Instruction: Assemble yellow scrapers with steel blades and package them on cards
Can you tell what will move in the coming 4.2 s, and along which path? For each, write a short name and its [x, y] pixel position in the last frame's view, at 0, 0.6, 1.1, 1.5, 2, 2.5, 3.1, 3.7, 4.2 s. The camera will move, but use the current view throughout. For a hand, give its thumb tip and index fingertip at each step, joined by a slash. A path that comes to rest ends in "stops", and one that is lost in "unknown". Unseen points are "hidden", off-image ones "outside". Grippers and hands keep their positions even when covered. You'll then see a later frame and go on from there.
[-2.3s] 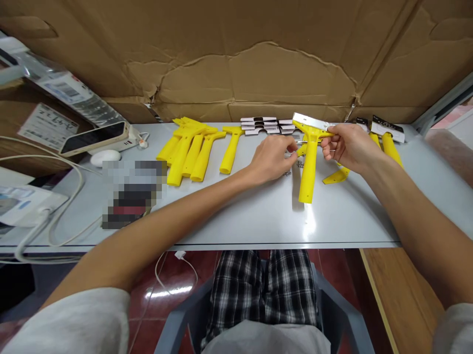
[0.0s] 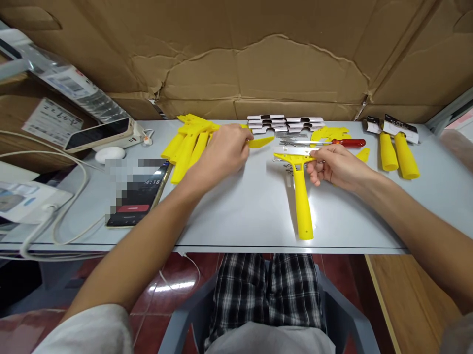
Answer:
right hand: [307, 155]/[309, 162] [301, 158]/[300, 165] [302, 157]/[301, 164] [302, 158]/[299, 165] [302, 158]/[300, 165] [302, 159]/[299, 165] [302, 158]/[299, 165] [301, 160]/[298, 157] [306, 144]/[304, 144]

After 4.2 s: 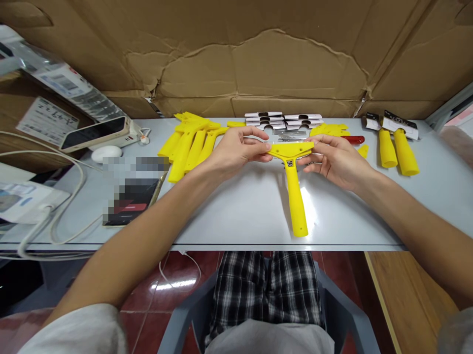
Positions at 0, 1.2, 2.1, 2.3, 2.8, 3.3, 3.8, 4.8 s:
yellow scraper handle with steel blade: [293, 183] [292, 184] [287, 185] [277, 186] [272, 184] [265, 175] [259, 178] [259, 177]
yellow plastic clamp plate: [291, 149] [291, 152] [288, 150] [286, 153] [284, 153] [278, 146] [282, 154] [283, 154]
left hand: [273, 148]/[266, 139] [277, 150]/[272, 139] [292, 156]/[293, 163] [286, 159]/[292, 166] [287, 157]/[287, 167] [281, 148]/[278, 157] [282, 159]/[282, 169] [282, 160]/[282, 171]
right hand: [304, 141]/[302, 142] [304, 154]/[303, 144] [297, 158]/[302, 157] [293, 163]/[302, 160] [290, 170]/[299, 163] [314, 152]/[312, 150] [320, 163]/[313, 161] [319, 166]/[312, 165]

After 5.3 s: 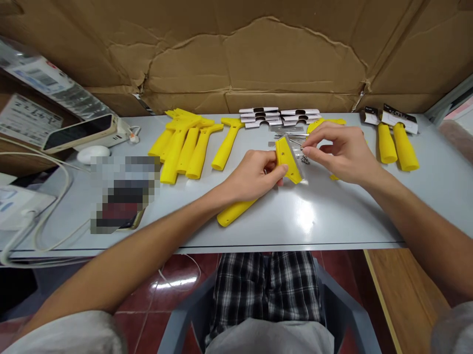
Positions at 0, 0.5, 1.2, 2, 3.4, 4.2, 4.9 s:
yellow plastic clamp plate: [288, 160] [289, 162] [288, 162] [289, 162] [289, 162] [291, 165] [285, 150]
small steel screw: [302, 148] [289, 160] [287, 160] [290, 159] [287, 160] [290, 161] hidden
left hand: [287, 167]/[285, 178] [286, 170]/[281, 181] [285, 171]/[279, 180] [286, 171]/[283, 181] [286, 171]/[284, 182] [287, 173]/[284, 184] [286, 153]/[286, 164]
right hand: [300, 151]/[300, 151] [289, 163]/[289, 161] [293, 160]/[290, 159] [283, 165]/[294, 158] [293, 160]/[289, 159] [286, 167]/[300, 156] [296, 142]/[302, 148]

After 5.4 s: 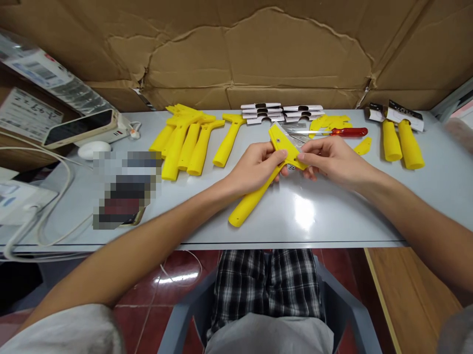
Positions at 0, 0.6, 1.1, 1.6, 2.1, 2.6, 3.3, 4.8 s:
yellow scraper handle with steel blade: [268, 179] [268, 178] [269, 179] [271, 176] [271, 176] [261, 162] [264, 164] [261, 160]
yellow plastic clamp plate: [286, 148] [286, 147] [290, 149] [293, 146] [293, 149] [281, 126] [284, 134] [280, 126]
left hand: [288, 151]/[287, 163] [284, 155]/[285, 155] [287, 157]/[289, 154] [278, 168]/[290, 134] [273, 169]/[284, 140] [280, 160]/[278, 154] [284, 166]/[277, 157] [291, 159]/[268, 155]
right hand: [289, 159]/[297, 165] [287, 159]/[296, 164] [287, 159]/[295, 167] [290, 152]/[297, 161] [285, 156]/[296, 163] [310, 118]/[304, 142] [309, 150]/[306, 151] [316, 157]/[304, 156]

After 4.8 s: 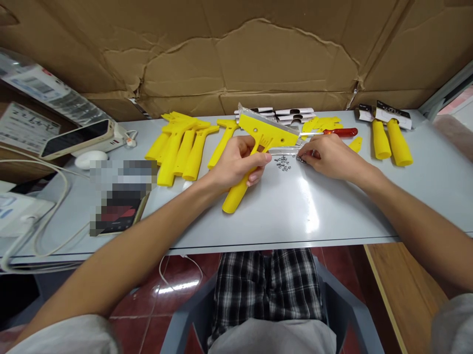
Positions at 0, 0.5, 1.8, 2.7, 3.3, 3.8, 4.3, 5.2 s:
yellow scraper handle with steel blade: [252, 163] [253, 166] [260, 175] [253, 166] [249, 165] [242, 152] [236, 150] [241, 159]
yellow plastic clamp plate: [268, 130] [270, 134] [276, 142] [262, 133] [256, 130] [247, 120] [239, 119] [249, 132]
red-handled screwdriver: [326, 133] [326, 133] [326, 133] [328, 133] [317, 135] [341, 117] [335, 126] [324, 134]
small steel screw: [298, 157] [301, 137] [292, 149] [276, 136] [271, 133] [260, 121] [253, 118] [261, 132]
left hand: [281, 161]/[259, 158] [281, 163]/[263, 159] [289, 170]/[276, 166] [275, 155]/[261, 157] [270, 150]/[257, 152] [263, 141]/[248, 148] [256, 136]/[243, 145] [261, 146]/[250, 152]
right hand: [309, 158]/[298, 158] [299, 141]/[298, 142] [285, 152]/[300, 144] [320, 128]/[321, 123] [330, 136]/[328, 129] [347, 122]/[342, 118] [345, 128]/[340, 128] [336, 134]/[329, 130]

